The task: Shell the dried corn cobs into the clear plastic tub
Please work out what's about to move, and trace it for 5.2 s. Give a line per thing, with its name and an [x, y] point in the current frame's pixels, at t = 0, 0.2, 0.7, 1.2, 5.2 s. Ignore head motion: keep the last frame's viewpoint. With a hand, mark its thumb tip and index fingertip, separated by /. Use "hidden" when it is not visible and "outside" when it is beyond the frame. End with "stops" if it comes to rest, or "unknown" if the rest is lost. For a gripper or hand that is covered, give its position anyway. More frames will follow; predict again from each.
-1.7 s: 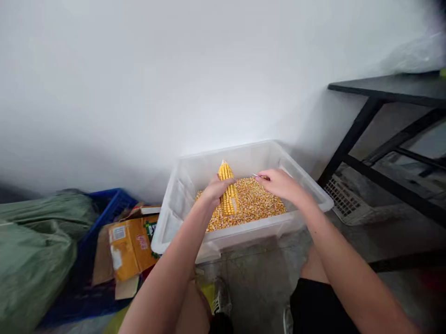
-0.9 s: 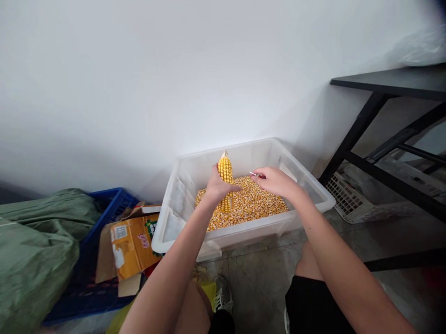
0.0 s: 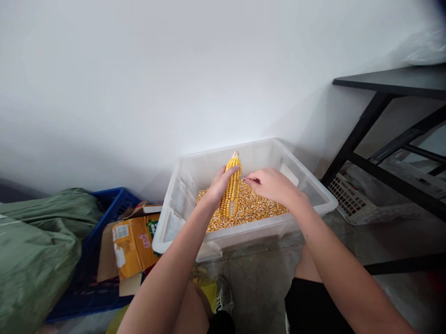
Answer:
dried yellow corn cob: [232, 186] [232, 186] [233, 192] [232, 192] [215, 183]
left hand: [237, 167]/[238, 171] [238, 168]/[238, 172] [244, 174]/[240, 175] [245, 174]/[244, 180] [217, 163]/[212, 168]
right hand: [248, 180]/[256, 191] [251, 183]/[256, 193] [252, 188]/[252, 193] [249, 183]/[251, 190] [212, 178]/[214, 190]

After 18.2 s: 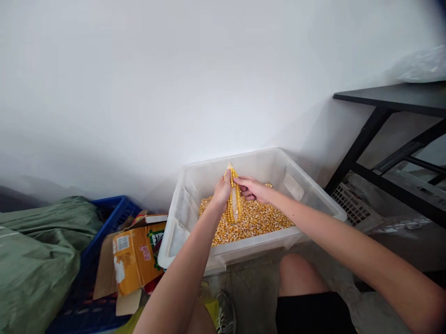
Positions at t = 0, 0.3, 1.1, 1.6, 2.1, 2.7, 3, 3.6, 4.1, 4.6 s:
dried yellow corn cob: [233, 195] [231, 191] [230, 192] [218, 185] [225, 189] [235, 195] stops
small red-handled metal tool: [244, 189] [242, 178] [243, 180] [237, 195] [245, 178] [247, 187] [249, 188] [251, 193] stops
left hand: [231, 169]/[238, 178] [227, 168]/[231, 176] [229, 168]/[229, 177] [207, 165]/[213, 173] unknown
right hand: [233, 180]/[239, 185] [232, 185]/[237, 180] [238, 184]/[242, 188] [231, 202]/[232, 202] [239, 177]/[241, 179] [233, 182]/[240, 185] [238, 181]/[245, 184] [243, 185]/[248, 186] [243, 184]/[246, 185] [241, 180]/[245, 185]

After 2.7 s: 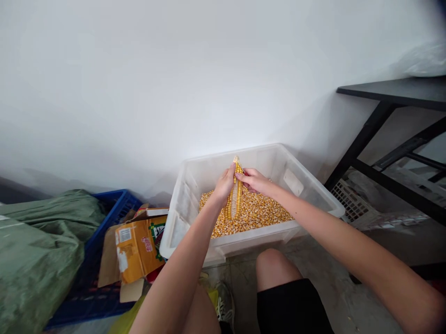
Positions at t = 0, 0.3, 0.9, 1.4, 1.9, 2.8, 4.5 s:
right hand: [233, 176]/[240, 179] [238, 175]/[245, 179] [242, 180]/[248, 180] [242, 178]/[246, 180] [241, 175]/[245, 179] [243, 177]/[248, 180] [241, 173]/[247, 180]

